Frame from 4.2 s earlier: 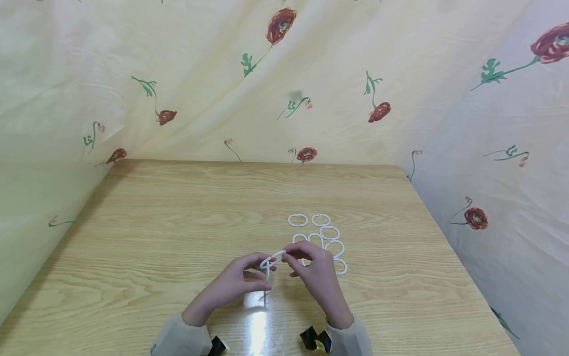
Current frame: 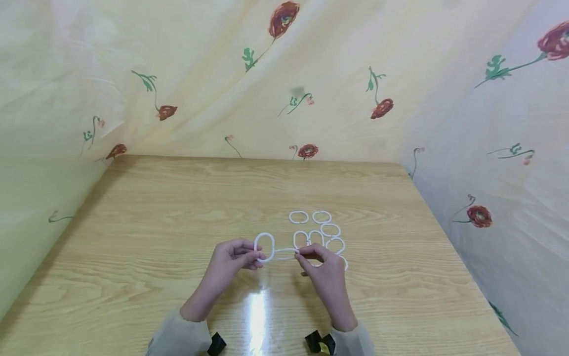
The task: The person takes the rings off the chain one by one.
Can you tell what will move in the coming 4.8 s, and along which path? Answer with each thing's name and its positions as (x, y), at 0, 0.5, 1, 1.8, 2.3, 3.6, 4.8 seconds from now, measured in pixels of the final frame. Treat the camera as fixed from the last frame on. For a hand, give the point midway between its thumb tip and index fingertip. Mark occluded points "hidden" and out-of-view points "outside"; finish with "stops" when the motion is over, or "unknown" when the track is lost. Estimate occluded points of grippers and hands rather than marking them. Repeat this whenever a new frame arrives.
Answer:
white plastic oval ring: (264, 247) (267, 231) (273, 226) (281, 226) (281, 227) (285, 231) (285, 231)
white plastic oval ring: (284, 254) (298, 256) (300, 258) (298, 260) (299, 261) (299, 262) (291, 259)
left hand: (269, 252) (272, 236) (278, 229) (286, 226) (287, 227) (286, 222) (280, 227)
right hand: (305, 255) (316, 257) (319, 259) (317, 262) (317, 263) (318, 263) (307, 258)

